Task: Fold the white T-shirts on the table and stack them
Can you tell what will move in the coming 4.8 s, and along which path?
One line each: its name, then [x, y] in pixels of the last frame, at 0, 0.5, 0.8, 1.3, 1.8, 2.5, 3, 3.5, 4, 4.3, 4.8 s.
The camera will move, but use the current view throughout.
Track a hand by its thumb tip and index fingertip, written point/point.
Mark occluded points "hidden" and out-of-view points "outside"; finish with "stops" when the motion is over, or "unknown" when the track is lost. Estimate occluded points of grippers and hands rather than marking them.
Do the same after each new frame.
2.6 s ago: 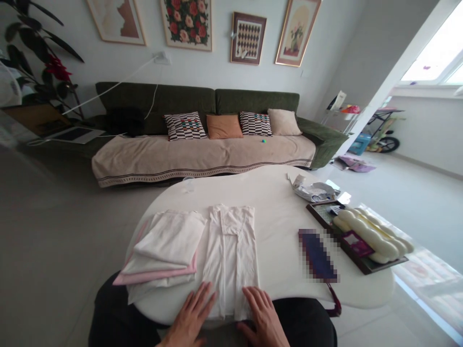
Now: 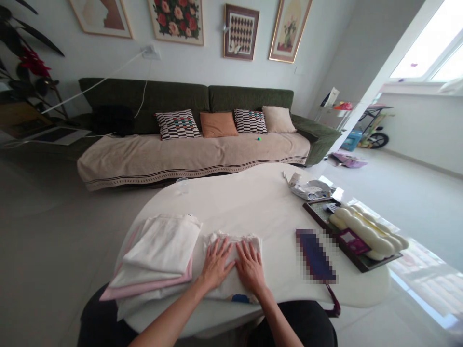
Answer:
white T-shirt with colorful print: [233, 268] [233, 271] [246, 230] [245, 259] [234, 242] [245, 257] [243, 253] [251, 236] [274, 204] [280, 201] [280, 204]
left hand: [230, 261]/[232, 243] [220, 233]/[218, 230] [216, 232]/[218, 229] [223, 323]/[230, 308] [210, 326]/[219, 312] [227, 265]/[233, 246] [233, 256]/[234, 229] [218, 276]/[219, 260] stops
right hand: [241, 259]/[239, 243] [251, 237]/[254, 232] [276, 234]/[272, 223] [248, 269]/[246, 257] [224, 264]/[216, 250] [250, 258]/[259, 245] [251, 249]/[258, 233] [242, 248]/[249, 235] [268, 211]/[273, 205] [267, 209]/[271, 201] [244, 236]/[247, 226]

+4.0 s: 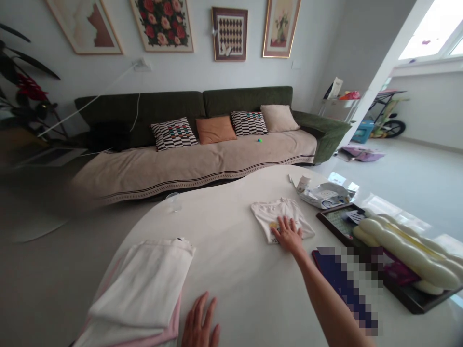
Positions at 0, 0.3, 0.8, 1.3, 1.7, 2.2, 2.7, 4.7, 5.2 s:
white number 7 jersey with navy trim: [145, 285] [145, 285] [145, 285] [145, 285] [150, 285] [150, 285] [154, 284] hidden hidden
left hand: [212, 323]/[216, 301] [213, 323]/[216, 300] [215, 327]/[217, 302] [195, 279]/[202, 273] [173, 251]/[173, 245] [156, 257]/[158, 248] [169, 249]/[169, 242] unknown
right hand: [275, 227]/[280, 218] [273, 224]/[277, 214] [247, 264]/[250, 248] outside/[228, 320] stops

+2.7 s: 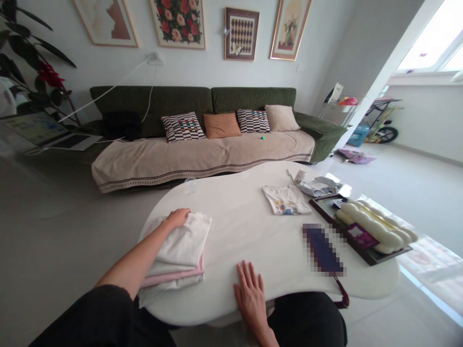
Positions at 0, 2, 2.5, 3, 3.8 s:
white number 7 jersey with navy trim: [180, 243] hidden hidden [183, 242] [170, 247]

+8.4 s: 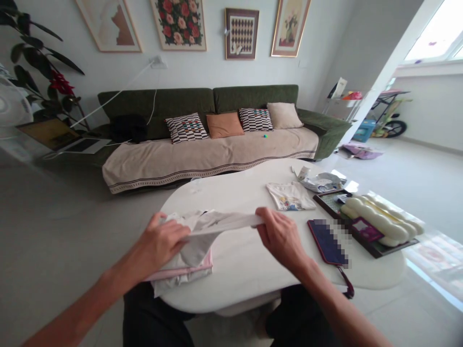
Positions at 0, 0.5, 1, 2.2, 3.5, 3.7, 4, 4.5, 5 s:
white number 7 jersey with navy trim: [213, 227] [250, 205] [250, 219] [250, 235] stops
left hand: [190, 240]/[188, 241] [158, 161]/[152, 156] [138, 148]/[141, 150] [228, 258]/[232, 258] [239, 253]/[239, 239] stops
right hand: [260, 224]/[254, 222] [345, 157]/[348, 148] [354, 172]/[353, 169] [291, 260]/[284, 257] unknown

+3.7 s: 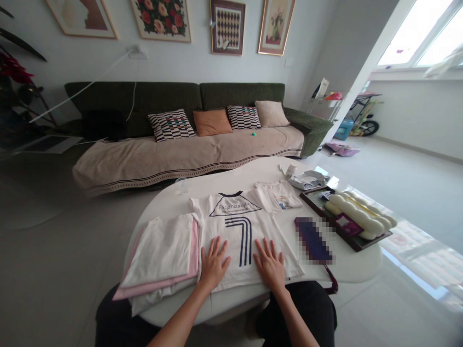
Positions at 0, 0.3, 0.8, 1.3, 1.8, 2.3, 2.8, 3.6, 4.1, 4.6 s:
left hand: [226, 257]/[227, 242] [226, 257]/[227, 242] [227, 257]/[227, 242] [226, 257]/[227, 242] [226, 258]/[227, 242] [226, 257]/[227, 242] [226, 258]/[227, 242] [226, 259]/[227, 243] [233, 240]/[231, 225] [233, 240]/[231, 225]

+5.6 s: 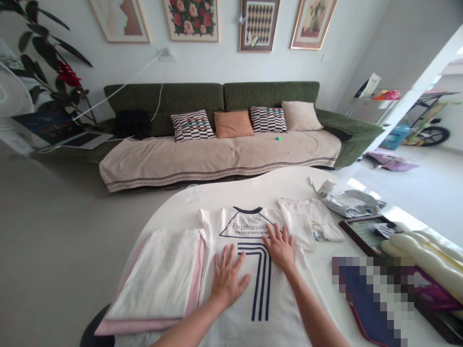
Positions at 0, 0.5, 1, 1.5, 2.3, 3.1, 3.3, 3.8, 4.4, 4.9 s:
white number 7 jersey with navy trim: [255, 270] [255, 270] [255, 270] [253, 266] [251, 267] [252, 267] [250, 268] [254, 286] stops
left hand: [248, 275]/[245, 251] [245, 275]/[243, 250] [238, 248]/[239, 238] [226, 221]/[223, 213] [193, 219]/[191, 218] [197, 227]/[196, 219] [198, 227]/[200, 223] [226, 296]/[230, 275] [233, 319]/[232, 285] [236, 331]/[231, 290]

